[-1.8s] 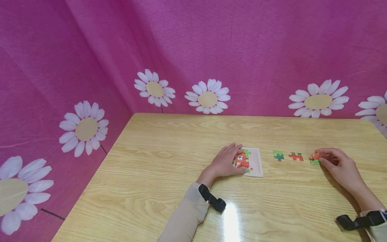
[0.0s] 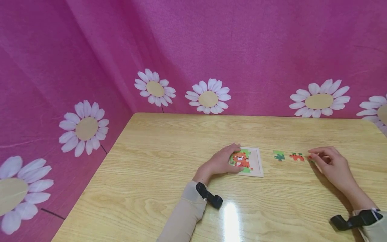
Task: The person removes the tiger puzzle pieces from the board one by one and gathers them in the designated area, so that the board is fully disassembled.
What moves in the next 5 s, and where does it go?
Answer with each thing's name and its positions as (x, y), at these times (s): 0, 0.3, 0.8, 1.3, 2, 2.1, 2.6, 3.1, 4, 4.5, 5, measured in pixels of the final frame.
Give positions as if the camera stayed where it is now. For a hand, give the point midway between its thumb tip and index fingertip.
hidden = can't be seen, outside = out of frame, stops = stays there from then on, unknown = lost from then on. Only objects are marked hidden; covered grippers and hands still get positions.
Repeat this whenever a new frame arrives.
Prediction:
right hand: (308, 151) (293, 151) (271, 151) (261, 150) (250, 150) stops

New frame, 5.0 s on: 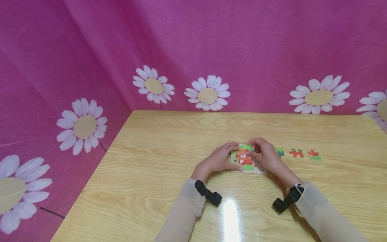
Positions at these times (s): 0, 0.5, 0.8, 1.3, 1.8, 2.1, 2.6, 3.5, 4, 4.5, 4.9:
green and orange tiger forehead puzzle piece: (246, 149) (245, 149) (245, 149) (245, 149) (246, 149) (249, 150) (256, 152) (271, 160) (278, 163) stops
right hand: (248, 147) (248, 147) (249, 147) (250, 145) (250, 145) (252, 146) (258, 149) (273, 156) (280, 157) (284, 158) (283, 160)

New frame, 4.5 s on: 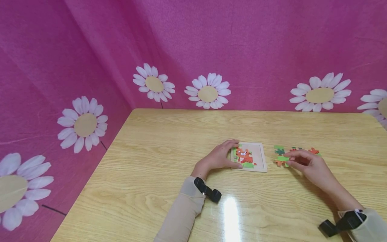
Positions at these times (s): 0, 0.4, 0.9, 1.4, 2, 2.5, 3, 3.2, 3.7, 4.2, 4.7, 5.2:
right hand: (284, 156) (284, 158) (284, 158) (283, 159) (283, 158) (283, 154) (266, 153) (260, 153) (250, 152) stops

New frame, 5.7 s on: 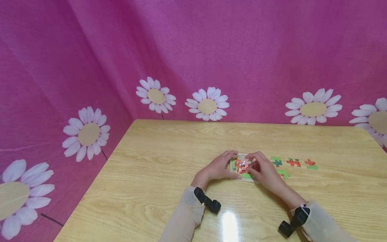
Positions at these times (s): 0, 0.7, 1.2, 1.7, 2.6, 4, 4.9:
orange tiger face puzzle piece: (245, 165) (246, 166) (253, 167) (261, 168) (277, 171) (298, 175) (299, 175)
right hand: (247, 162) (249, 161) (253, 162) (261, 163) (277, 166) (297, 170) (297, 168)

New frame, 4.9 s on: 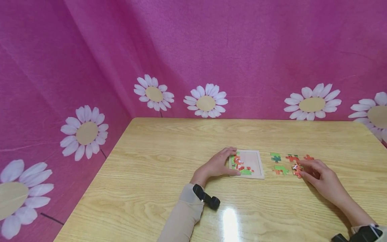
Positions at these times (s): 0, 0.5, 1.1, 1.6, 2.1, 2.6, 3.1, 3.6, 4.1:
right hand: (296, 165) (296, 165) (296, 166) (293, 164) (273, 164) (259, 166) (249, 167) stops

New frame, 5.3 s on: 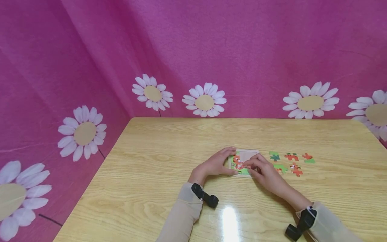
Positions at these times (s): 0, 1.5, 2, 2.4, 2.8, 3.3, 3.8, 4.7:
green grass and tiger paws puzzle piece: (244, 170) (257, 169) (267, 169) (273, 169) (281, 170) (291, 170) (299, 171) (312, 171)
right hand: (246, 165) (258, 163) (266, 164) (274, 163) (280, 164) (290, 165) (298, 165) (311, 164)

